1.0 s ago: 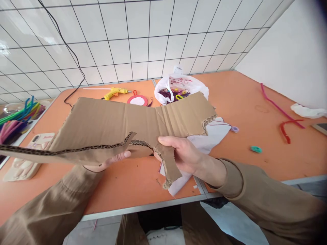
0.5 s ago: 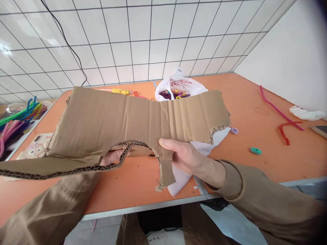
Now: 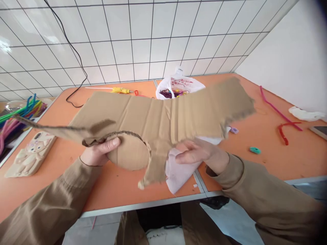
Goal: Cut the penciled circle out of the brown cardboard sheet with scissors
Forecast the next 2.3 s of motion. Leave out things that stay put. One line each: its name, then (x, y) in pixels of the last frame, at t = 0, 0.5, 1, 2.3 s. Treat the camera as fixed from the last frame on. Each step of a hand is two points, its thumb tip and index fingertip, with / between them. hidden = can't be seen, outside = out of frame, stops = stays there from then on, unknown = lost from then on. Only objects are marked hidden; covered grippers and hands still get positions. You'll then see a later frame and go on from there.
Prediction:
brown cardboard sheet: (141, 117) (128, 109) (123, 106) (128, 109)
brown cardboard circle: (129, 151) (127, 140) (124, 136) (129, 141)
left hand: (120, 132)/(121, 121) (121, 129)/(119, 116) (114, 125)/(113, 114) (121, 131)/(122, 117)
right hand: (168, 156)/(165, 152) (149, 150)/(148, 149) (163, 145)/(151, 143) unknown

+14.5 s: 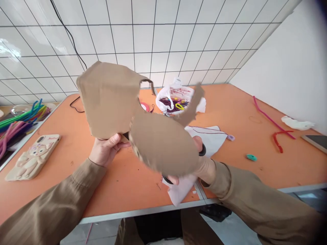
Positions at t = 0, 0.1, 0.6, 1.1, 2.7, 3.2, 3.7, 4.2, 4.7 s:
brown cardboard sheet: (112, 102) (112, 106) (103, 103) (108, 105) (134, 122) (140, 115) (112, 112) (101, 113) (115, 115)
black-handled scissors: (171, 174) (168, 142) (169, 137) (163, 126) hidden (177, 131) (161, 145) (157, 158) (165, 166)
brown cardboard circle: (163, 144) (155, 111) (150, 106) (155, 86) hidden hidden (143, 118) (139, 116) (150, 127)
left hand: (121, 133)/(121, 123) (118, 130)/(117, 119) (115, 127)/(109, 113) (116, 127)/(110, 113) (116, 138)/(119, 149) (122, 137)/(129, 134) (115, 127)/(116, 123) (101, 128)/(111, 122) (110, 132)/(120, 123)
right hand: (190, 137)/(160, 160) (190, 137)/(161, 160) (161, 150)/(158, 137) (160, 136)/(159, 125) unknown

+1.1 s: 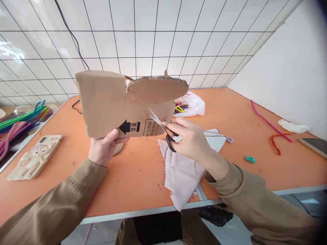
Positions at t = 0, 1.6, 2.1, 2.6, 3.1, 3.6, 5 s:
brown cardboard sheet: (111, 107) (137, 124) (143, 116) (115, 113) (105, 114) (118, 117) (122, 121)
black-handled scissors: (165, 128) hidden (178, 132) (163, 146) (158, 158) (167, 165) hidden
brown cardboard circle: (157, 89) hidden hidden (145, 120) (141, 118) (152, 128) (160, 129)
left hand: (119, 128)/(113, 114) (119, 138)/(121, 150) (124, 138)/(131, 135) (118, 128)/(119, 124) (104, 128)/(113, 123) (114, 132)/(122, 124) (121, 135)/(127, 122)

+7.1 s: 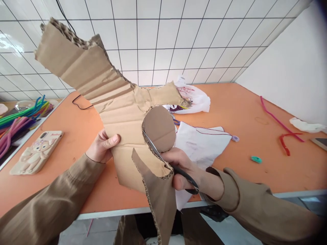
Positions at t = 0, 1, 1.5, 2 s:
brown cardboard sheet: (124, 119) (110, 114) (112, 117) (113, 119)
black-handled scissors: (166, 164) (155, 170) (153, 163) (155, 171)
brown cardboard circle: (159, 129) (129, 128) (133, 135) (138, 142)
left hand: (122, 136)/(124, 130) (106, 125)/(110, 123) unknown
right hand: (178, 190)/(153, 178) (164, 198)/(153, 181) (147, 189)/(146, 164) (156, 162)/(136, 148)

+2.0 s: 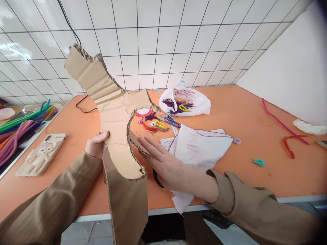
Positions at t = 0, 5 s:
brown cardboard sheet: (115, 122) (43, 159)
black-handled scissors: (156, 174) (166, 152)
brown cardboard circle: (139, 144) (140, 132)
left hand: (109, 130)/(117, 127) (136, 133)/(138, 128)
right hand: (157, 165)/(137, 151) (178, 154)/(156, 132)

